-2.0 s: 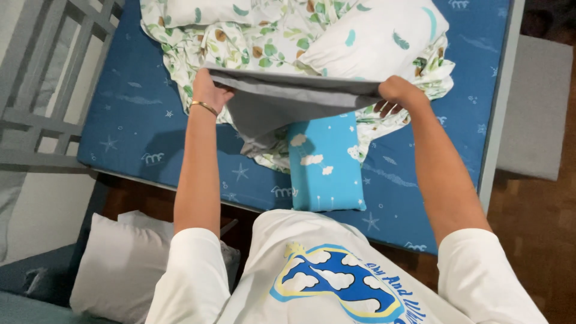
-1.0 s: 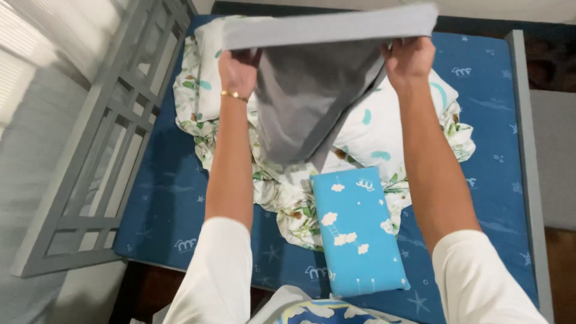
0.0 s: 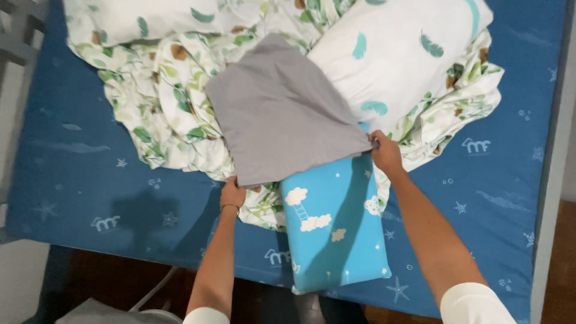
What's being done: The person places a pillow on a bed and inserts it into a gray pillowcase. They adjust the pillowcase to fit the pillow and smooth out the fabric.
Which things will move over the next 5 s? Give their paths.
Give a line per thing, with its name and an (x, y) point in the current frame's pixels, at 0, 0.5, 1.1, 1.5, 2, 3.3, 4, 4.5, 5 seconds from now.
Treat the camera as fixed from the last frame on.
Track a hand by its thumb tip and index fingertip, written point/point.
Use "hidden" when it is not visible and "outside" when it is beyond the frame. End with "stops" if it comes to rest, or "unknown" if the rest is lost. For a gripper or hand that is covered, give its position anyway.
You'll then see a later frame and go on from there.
gray pillowcase: (281, 115) (276, 119) (274, 118) (261, 112) (244, 99) (261, 100) (259, 116) (271, 125) (275, 128)
small blue cloud-print pillow: (333, 216) (333, 216) (333, 216) (324, 214) (338, 204) (315, 201) (324, 210) (331, 222) (327, 229)
left hand: (242, 185)/(237, 177) (243, 168)/(241, 168) (351, 160)/(342, 133) (312, 124)/(308, 117) (273, 100)/(266, 103) (317, 129)/(299, 119) (326, 155)/(334, 149) (275, 165)/(272, 164) (263, 177)/(256, 186)
right hand: (376, 148)/(370, 141) (365, 154)/(360, 146) (353, 155)/(367, 142) (334, 173)/(343, 159) (349, 177)/(356, 153) (311, 154)/(326, 134) (330, 158)/(328, 141) (360, 161)/(355, 154) (363, 168)/(357, 155)

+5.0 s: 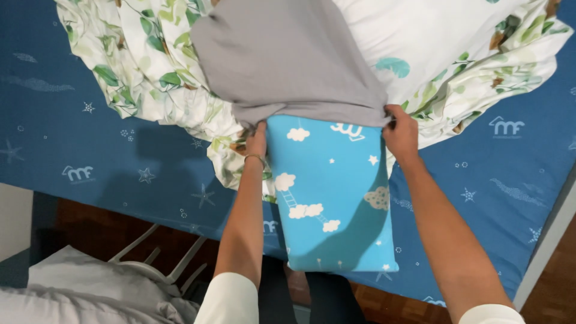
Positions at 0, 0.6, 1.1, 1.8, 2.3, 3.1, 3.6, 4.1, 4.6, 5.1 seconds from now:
gray pillowcase: (286, 61) (289, 61) (299, 81) (291, 83) (285, 83) (293, 97) (294, 96) (298, 94) (312, 86) (330, 146)
small blue cloud-print pillow: (331, 187) (320, 188) (325, 194) (319, 195) (286, 181) (291, 187) (289, 187) (286, 188) (310, 215) (341, 253)
left hand: (265, 122)/(256, 132) (265, 114)/(248, 108) (259, 153)/(267, 146) (266, 148)/(268, 140) (235, 123)/(237, 118) (245, 168)/(245, 165) (258, 176)/(244, 171) (260, 179)/(243, 162) (323, 215)/(293, 186) (363, 280)/(354, 242)
right hand: (389, 125)/(384, 108) (379, 144)/(377, 128) (394, 154)/(389, 147) (378, 164)/(374, 155) (354, 164)/(354, 157) (357, 189)/(356, 189) (332, 169)/(351, 159) (326, 167)/(355, 157) (327, 206)/(343, 177) (345, 241)/(400, 207)

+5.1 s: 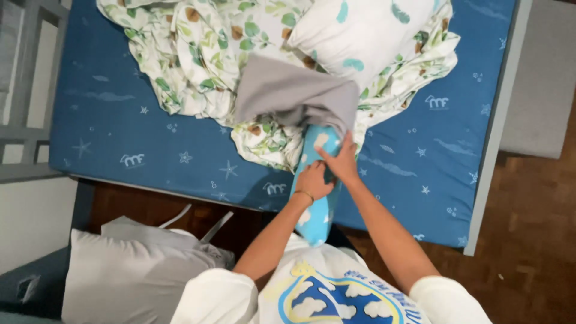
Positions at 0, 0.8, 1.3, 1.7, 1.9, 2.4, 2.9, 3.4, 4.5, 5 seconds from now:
gray pillowcase: (301, 93) (295, 93) (286, 93) (279, 74) (279, 73) (285, 73) (308, 64) (313, 77) (311, 99) (308, 111)
small blue cloud-print pillow: (318, 171) (310, 165) (298, 152) (289, 132) (293, 138) (299, 134) (298, 126) (306, 142) (303, 153) (300, 165)
left hand: (333, 185)/(326, 164) (285, 163)/(278, 156) (275, 173)/(272, 170) (287, 127)/(285, 114) (298, 125)/(297, 112) (297, 108)/(296, 94) (284, 98)/(286, 94) (290, 122)/(289, 123) (293, 137)/(295, 137) (281, 169)/(285, 168)
right hand: (316, 149)/(348, 131) (332, 133)/(343, 121) (325, 151)/(333, 144) (300, 104)/(303, 93) (291, 100)/(288, 81) (316, 60)/(318, 59) (362, 34)/(373, 23) (330, 125)/(327, 113) (337, 146)/(337, 146) (334, 161)/(332, 162)

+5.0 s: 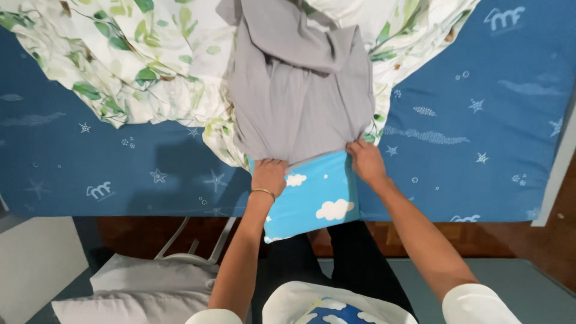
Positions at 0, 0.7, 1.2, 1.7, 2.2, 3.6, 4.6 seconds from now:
small blue cloud-print pillow: (304, 162) (306, 160) (307, 160) (307, 171) (310, 178) (311, 177) (315, 185)
left hand: (281, 172)/(287, 168) (274, 167)/(273, 156) (257, 145)/(263, 146) (266, 184)/(273, 182) (264, 182)/(271, 180) (254, 121)/(248, 127) (266, 155)/(264, 158)
right hand: (349, 150)/(347, 150) (319, 161)/(314, 148) (317, 156)/(309, 156) (315, 158)/(313, 159) (318, 178)/(316, 179) (332, 106)/(347, 100) (354, 147)/(357, 149)

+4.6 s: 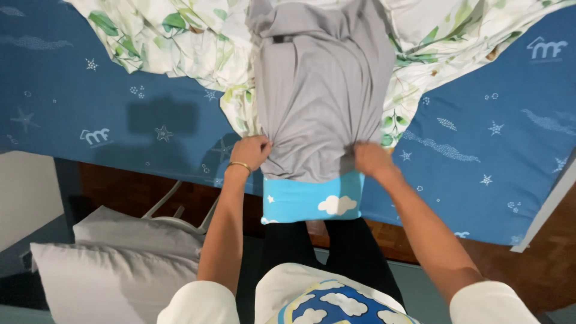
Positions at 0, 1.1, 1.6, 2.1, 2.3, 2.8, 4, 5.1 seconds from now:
gray pillowcase: (320, 93) (311, 78) (311, 80) (305, 82) (309, 84) (320, 84) (311, 72) (281, 103)
small blue cloud-print pillow: (313, 184) (316, 172) (314, 174) (306, 177) (304, 180) (308, 181) (311, 179) (284, 217)
left hand: (270, 146)/(266, 149) (299, 95)/(292, 90) (305, 97)/(287, 91) (292, 115)/(287, 114) (289, 125)/(286, 126) (295, 142)/(290, 144) (336, 112)/(306, 86) (278, 150)/(269, 141)
right hand: (357, 153)/(359, 155) (365, 97)/(370, 97) (371, 107)/(374, 110) (369, 119)/(372, 121) (368, 131)/(370, 133) (352, 117)/(357, 115) (367, 98)/(365, 95) (296, 157)/(300, 132)

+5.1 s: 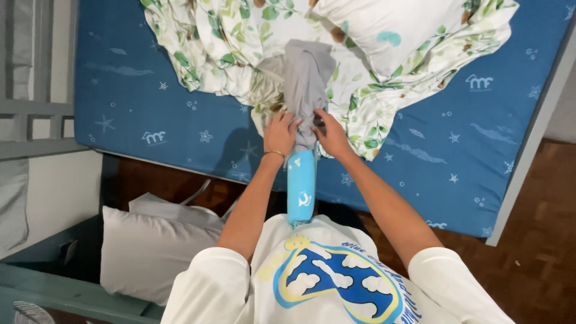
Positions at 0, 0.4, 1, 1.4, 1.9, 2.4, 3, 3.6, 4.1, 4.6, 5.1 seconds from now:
gray pillowcase: (304, 90) (309, 98) (308, 91) (307, 93) (315, 88) (318, 104) (316, 95) (318, 98) (315, 97) (310, 98) (315, 94)
small blue cloud-print pillow: (301, 176) (304, 179) (304, 175) (305, 172) (304, 169) (305, 182) (309, 177) (313, 182) stops
left hand: (300, 122)/(294, 118) (304, 127)/(300, 125) (300, 132)/(296, 130) (302, 143)/(303, 140) (304, 135)/(302, 130) (296, 147)/(292, 141) (312, 143)/(308, 140) (307, 143)/(307, 146) (315, 135)/(307, 121) (316, 125)/(317, 119) (318, 139)/(323, 135)
right hand: (312, 128)/(315, 111) (317, 132)/(319, 133) (321, 160)/(323, 160) (324, 158)/(325, 153) (324, 151)/(324, 145) (334, 143)/(333, 138) (325, 135)/(320, 134) (325, 135)/(321, 132) (325, 143)/(325, 136) (324, 146)/(322, 143) (325, 162)/(323, 162)

